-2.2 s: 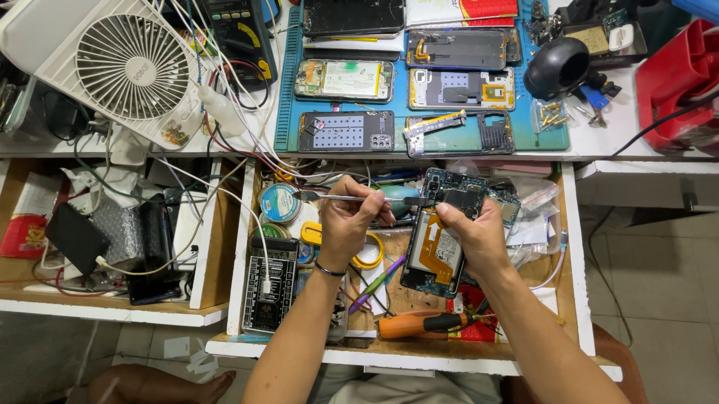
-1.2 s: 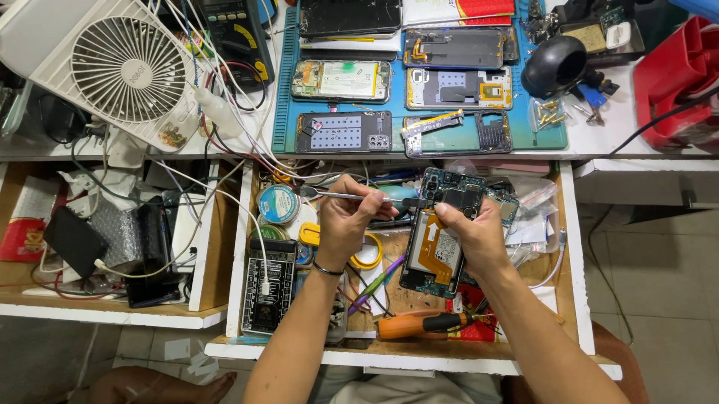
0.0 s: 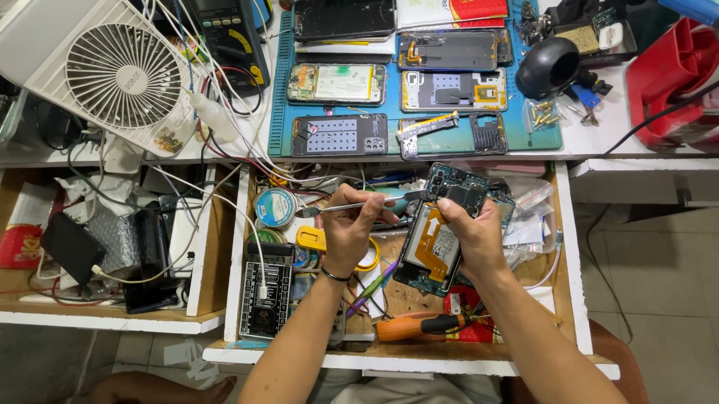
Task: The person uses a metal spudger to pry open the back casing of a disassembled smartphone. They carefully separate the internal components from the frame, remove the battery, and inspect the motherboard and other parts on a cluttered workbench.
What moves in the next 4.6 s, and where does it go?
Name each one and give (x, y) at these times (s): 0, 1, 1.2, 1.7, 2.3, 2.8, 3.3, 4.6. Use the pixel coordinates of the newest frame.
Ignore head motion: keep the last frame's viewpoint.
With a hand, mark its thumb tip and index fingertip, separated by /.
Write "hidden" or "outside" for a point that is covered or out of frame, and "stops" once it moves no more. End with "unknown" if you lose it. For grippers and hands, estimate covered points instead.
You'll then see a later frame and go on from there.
opened smartphone with orange flex cable: (442, 229) (443, 229) (443, 230) (443, 230) (443, 230) (444, 230) (545, 239) (440, 229)
metal spudger: (359, 205) (365, 207) (366, 206) (366, 207) (366, 207) (366, 207) (293, 192) (356, 204)
left hand: (382, 198)/(375, 202) (386, 200)/(379, 204) (386, 200)/(380, 204) (385, 200)/(378, 203) (386, 201)/(379, 203) (386, 201)/(378, 205) (294, 183)/(300, 185) (383, 200)/(379, 197)
right hand: (441, 208)/(447, 208) (443, 206)/(450, 206) (443, 204)/(449, 205) (443, 206)/(449, 205) (443, 205)/(449, 205) (441, 207)/(450, 207) (557, 207)/(552, 180) (436, 209)/(446, 204)

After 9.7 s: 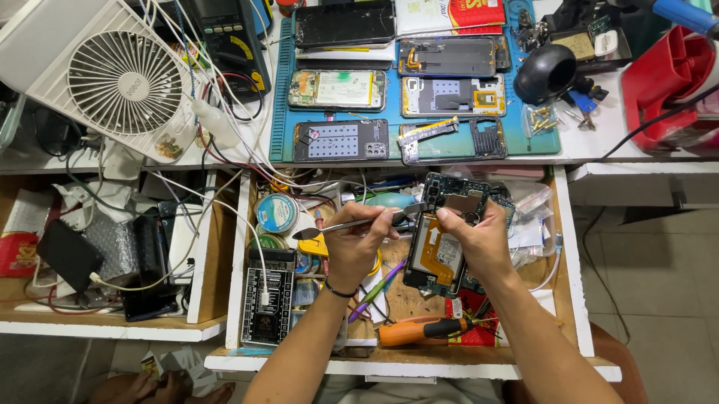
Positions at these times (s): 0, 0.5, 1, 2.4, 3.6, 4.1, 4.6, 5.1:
opened smartphone with orange flex cable: (445, 235) (446, 235) (443, 236) (444, 238) (466, 224) (427, 226) (425, 227) (423, 230)
metal spudger: (358, 221) (359, 221) (357, 219) (354, 216) hidden (339, 222) stops
left hand: (392, 214)/(385, 211) (391, 213)/(384, 209) (386, 212)/(379, 210) (387, 209)/(380, 206) (401, 215)/(403, 196) (414, 222)/(403, 192) (413, 221)/(417, 205) (412, 226)/(402, 214)
right hand: (435, 215)/(443, 211) (435, 215)/(442, 211) (440, 214)/(448, 211) (436, 216)/(446, 214) (467, 201)/(471, 195) (416, 219)/(417, 222) (411, 224)/(419, 237) (419, 227)/(418, 236)

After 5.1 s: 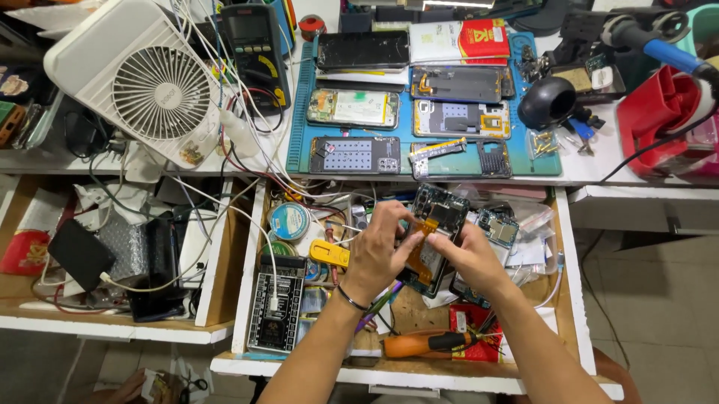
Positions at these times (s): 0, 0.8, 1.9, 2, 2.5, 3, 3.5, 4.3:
opened smartphone with orange flex cable: (431, 239) (516, 209) (474, 214) (473, 214) (463, 222) (458, 226) (456, 226) (439, 238)
left hand: (420, 234)/(412, 222) (404, 218)/(438, 216) (459, 255)/(457, 248) (458, 258)/(456, 253) (465, 262)/(461, 265) (458, 264)/(454, 267) (447, 250)/(449, 246) (435, 236)/(433, 218)
right hand: (427, 236)/(425, 245) (526, 208)/(514, 167) (477, 215)/(462, 179) (475, 215)/(458, 181) (462, 210)/(437, 190) (463, 207)/(434, 195) (460, 212)/(431, 195) (467, 215)/(416, 225)

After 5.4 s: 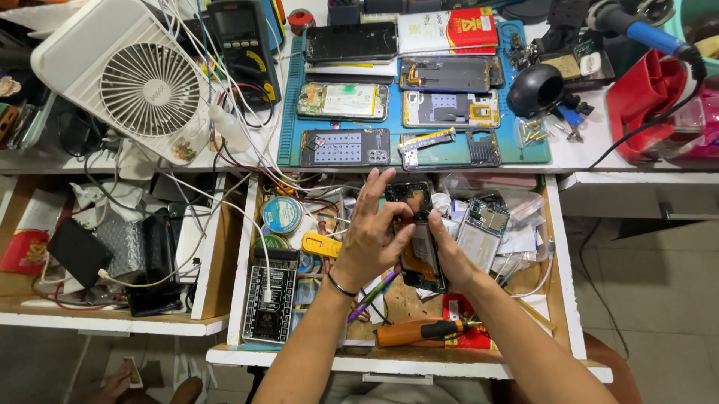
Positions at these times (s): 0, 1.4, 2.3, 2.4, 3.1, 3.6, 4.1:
opened smartphone with orange flex cable: (416, 233) (449, 212) (450, 217) (449, 217) (451, 215) (463, 205) (476, 202)
left hand: (415, 226)/(411, 217) (451, 253)/(441, 250) (448, 255)/(444, 260) (451, 256)/(445, 261) (450, 255)/(444, 261) (416, 222)/(415, 221) (399, 213)/(420, 196)
right hand: (433, 221)/(394, 217) (487, 197)/(433, 182) (482, 190)/(430, 181) (483, 191)/(430, 182) (485, 189)/(429, 181) (508, 189)/(447, 168) (531, 230)/(499, 166)

